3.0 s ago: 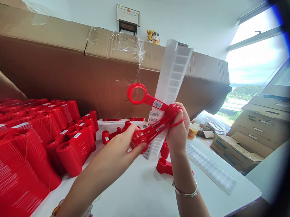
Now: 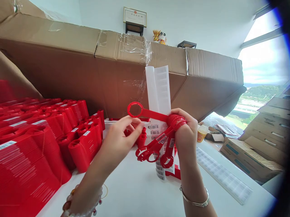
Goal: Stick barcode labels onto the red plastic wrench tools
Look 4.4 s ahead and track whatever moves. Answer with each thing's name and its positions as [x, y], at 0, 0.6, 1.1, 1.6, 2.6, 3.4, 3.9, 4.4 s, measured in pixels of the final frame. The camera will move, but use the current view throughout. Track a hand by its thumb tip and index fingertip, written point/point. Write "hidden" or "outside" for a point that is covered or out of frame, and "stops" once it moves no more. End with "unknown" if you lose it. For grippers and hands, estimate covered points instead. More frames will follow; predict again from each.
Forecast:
bunch of red plastic wrenches: [162, 134] [162, 138] [161, 142] [161, 141] [161, 143] [158, 140] [162, 143] [192, 130]
white barcode label sheet: [159, 108] [154, 114] [149, 112] [148, 112] [149, 112] [146, 114] [135, 117] [133, 168]
small barcode sticker: [154, 127] [145, 119] [149, 125] [148, 125] [147, 125] [145, 125] [149, 138] hidden
left hand: [145, 122]/[142, 130] [142, 124]/[143, 130] [146, 124]/[145, 132] [145, 124]/[145, 131] [147, 123]/[140, 134] [144, 121]/[128, 126] [140, 121]/[136, 118] [141, 151]/[141, 146]
right hand: [171, 122]/[167, 121] [168, 123]/[163, 123] [166, 126]/[160, 127] [166, 126]/[160, 127] [165, 127]/[161, 129] [162, 125]/[158, 127] [165, 129]/[153, 125] [183, 120]/[180, 115]

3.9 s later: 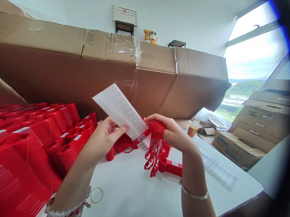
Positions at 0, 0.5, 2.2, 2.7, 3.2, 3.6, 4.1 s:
bunch of red plastic wrenches: [154, 142] [181, 127] [181, 170] [181, 192] [182, 198] [174, 194] [185, 165]
white barcode label sheet: [126, 118] [129, 168] [126, 186] stops
left hand: [130, 121]/[128, 119] [136, 151]/[136, 146] [188, 191]/[185, 179] [166, 195]/[170, 197] [167, 199]/[171, 204] [175, 200]/[172, 201] [136, 177]/[134, 166]
right hand: [156, 127]/[145, 124] [173, 118]/[170, 113] [191, 157]/[198, 161] [194, 196]/[191, 191] [193, 214]/[184, 193] [181, 201]/[174, 191] [188, 170]/[184, 170]

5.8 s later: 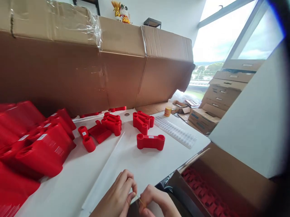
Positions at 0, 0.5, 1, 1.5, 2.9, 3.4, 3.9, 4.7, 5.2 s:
stack of red plastic wrenches: [150, 142] [150, 142] [149, 141] [153, 142] [152, 142] [151, 142] [150, 141] [153, 145] [154, 146]
left hand: [132, 192]/[135, 200] [160, 188]/[162, 181] [156, 184]/[160, 179] [155, 142]/[156, 137] [158, 141]/[155, 140] [157, 140]/[154, 139] unknown

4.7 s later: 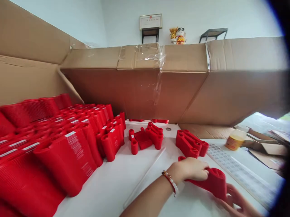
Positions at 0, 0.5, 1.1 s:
stack of red plastic wrenches: [205, 179] [210, 183] [201, 171]
left hand: [213, 179]/[209, 175] [210, 181]/[209, 156] [194, 155]/[189, 148]

